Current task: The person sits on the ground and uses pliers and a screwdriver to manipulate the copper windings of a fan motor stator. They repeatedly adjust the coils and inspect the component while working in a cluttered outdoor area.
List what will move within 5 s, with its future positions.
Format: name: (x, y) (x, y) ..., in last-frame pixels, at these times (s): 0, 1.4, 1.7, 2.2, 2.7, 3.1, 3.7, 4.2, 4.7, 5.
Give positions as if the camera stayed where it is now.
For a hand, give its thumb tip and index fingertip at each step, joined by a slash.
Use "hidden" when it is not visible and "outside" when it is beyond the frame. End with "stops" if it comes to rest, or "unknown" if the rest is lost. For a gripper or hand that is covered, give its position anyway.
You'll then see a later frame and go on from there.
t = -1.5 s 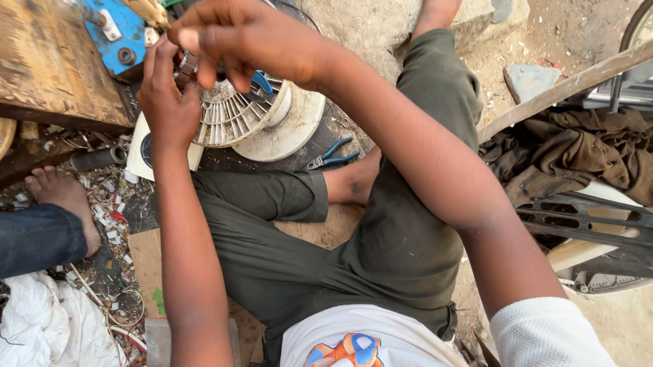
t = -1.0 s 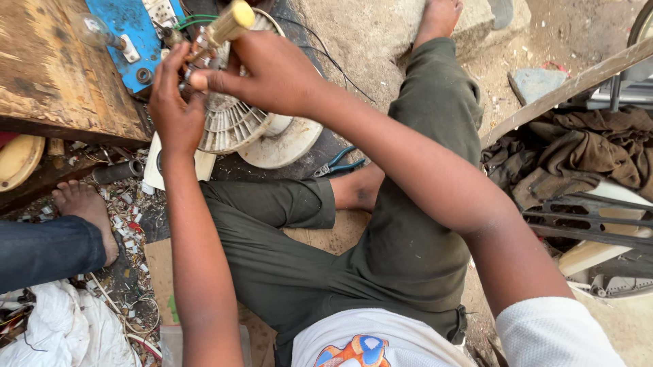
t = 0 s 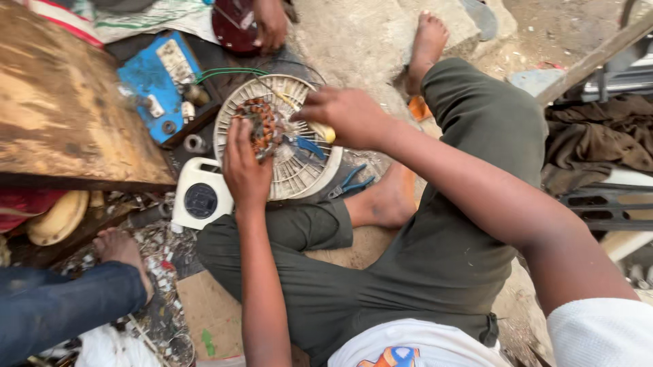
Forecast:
copper-wound fan motor stator: (259, 126) (254, 154) (255, 162) (264, 156) (263, 165) (264, 167) (265, 133) (262, 132) (256, 145) (258, 146)
yellow-handled screwdriver: (299, 110) (301, 146) stops
blue-handled cutting snips: (308, 147) (295, 108) (278, 117) (269, 105) (275, 87) (268, 117) (295, 106) (307, 121) (243, 111) (239, 109)
left hand: (270, 149)/(247, 116) (245, 171)/(241, 160) (240, 167)/(237, 153) (241, 160)/(244, 152) (247, 170)/(246, 160) (260, 171)/(243, 160) (268, 144)/(246, 131) (269, 146)/(245, 128) (245, 142)/(244, 145) (248, 144)/(246, 145)
right hand: (332, 133)/(297, 118) (315, 103)/(315, 106) (284, 132)/(280, 128) (274, 90)/(262, 105) (276, 98)/(267, 75) (291, 139)/(265, 129) (317, 130)/(300, 106) (317, 137)/(305, 124) (249, 116)/(246, 98) (255, 117)/(247, 102)

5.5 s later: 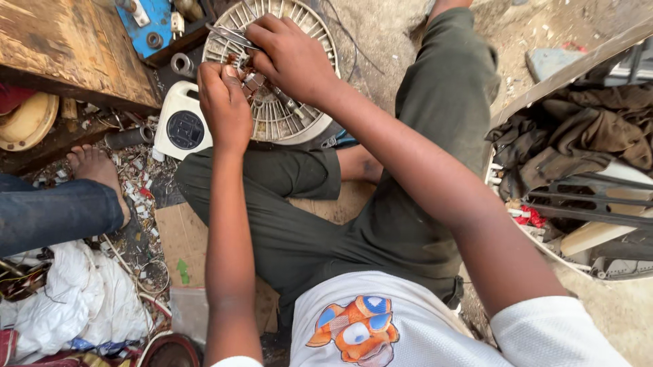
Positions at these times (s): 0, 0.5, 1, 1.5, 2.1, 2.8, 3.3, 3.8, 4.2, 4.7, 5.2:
copper-wound fan motor stator: (248, 77) (257, 88) (256, 88) (252, 84) (255, 91) (258, 90) (256, 88) (253, 89) (245, 82) (250, 78) (250, 80)
blue-handled cutting snips: (241, 41) (255, 46) (252, 44) (254, 37) (251, 39) (258, 39) (261, 37) (256, 38) (261, 33) (261, 29) (263, 34)
left hand: (231, 72)/(229, 79) (260, 110)/(242, 80) (235, 121)/(228, 116) (250, 109)/(262, 103) (258, 111)/(273, 102) (257, 112)/(258, 113) (252, 112)/(260, 115) (248, 114)/(255, 111) (231, 130)/(239, 101) (221, 92)/(222, 73) (229, 86)/(233, 71)
right hand: (258, 61)/(253, 43) (265, 55)/(262, 38) (268, 55)/(264, 39) (262, 52)/(266, 43) (260, 53)/(261, 47) (266, 50)/(260, 46) (265, 47)/(259, 43) (261, 49)/(256, 45) (268, 45)/(261, 42) stops

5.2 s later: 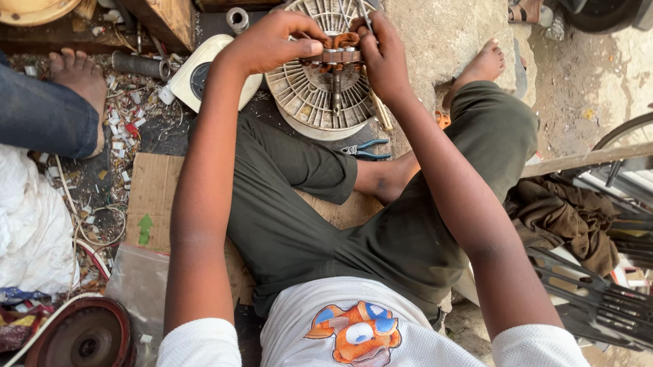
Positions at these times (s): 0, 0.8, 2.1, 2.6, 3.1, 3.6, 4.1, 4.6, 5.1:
copper-wound fan motor stator: (335, 53) (342, 49) (338, 70) (334, 72) (327, 76) (329, 81) (338, 74) (329, 71) (301, 56)
blue-handled cutting snips: (365, 18) hidden hidden hidden hidden hidden hidden (422, 92) (422, 92)
left hand: (319, 48)/(325, 38) (333, 30)/(330, 30) (324, 53)/(327, 61) (322, 51)/(323, 62) (320, 59)/(320, 66) (321, 68)/(324, 70) (322, 75)/(304, 51) (334, 93)/(308, 36) (288, 35)/(299, 33)
right hand: (364, 30)/(359, 31) (372, 26)/(367, 22) (355, 36)/(355, 31) (338, 47)/(344, 42) (340, 60)/(336, 55) (333, 60)/(336, 53) (349, 67)/(340, 60) (346, 60)/(345, 57) (297, 70)/(301, 72)

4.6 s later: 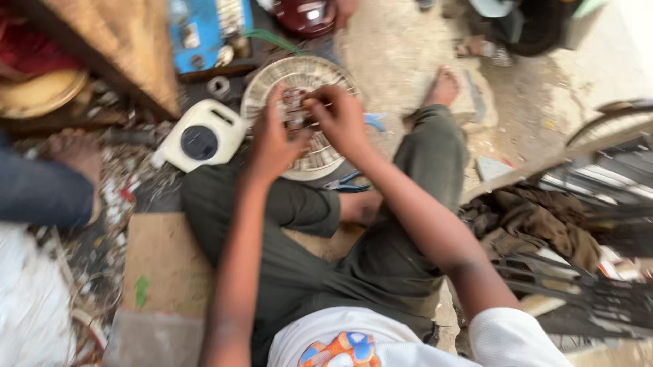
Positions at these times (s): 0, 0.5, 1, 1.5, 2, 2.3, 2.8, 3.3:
copper-wound fan motor stator: (298, 112) (271, 102) (277, 120) (276, 120) (274, 118) (276, 117) (287, 110) (289, 121)
left hand: (305, 130)/(275, 86) (256, 87)/(267, 84) (265, 74)/(273, 81) (273, 84)/(273, 84) (270, 82)/(272, 84) (272, 82)/(276, 86) (276, 81)/(279, 83) (281, 82)/(283, 84)
right hand: (311, 102)/(310, 99) (269, 115)/(274, 116) (262, 101)/(262, 126) (265, 117)/(270, 120) (267, 120)/(265, 114) (270, 119)/(268, 113) (273, 124)/(274, 116) (278, 125)/(282, 126)

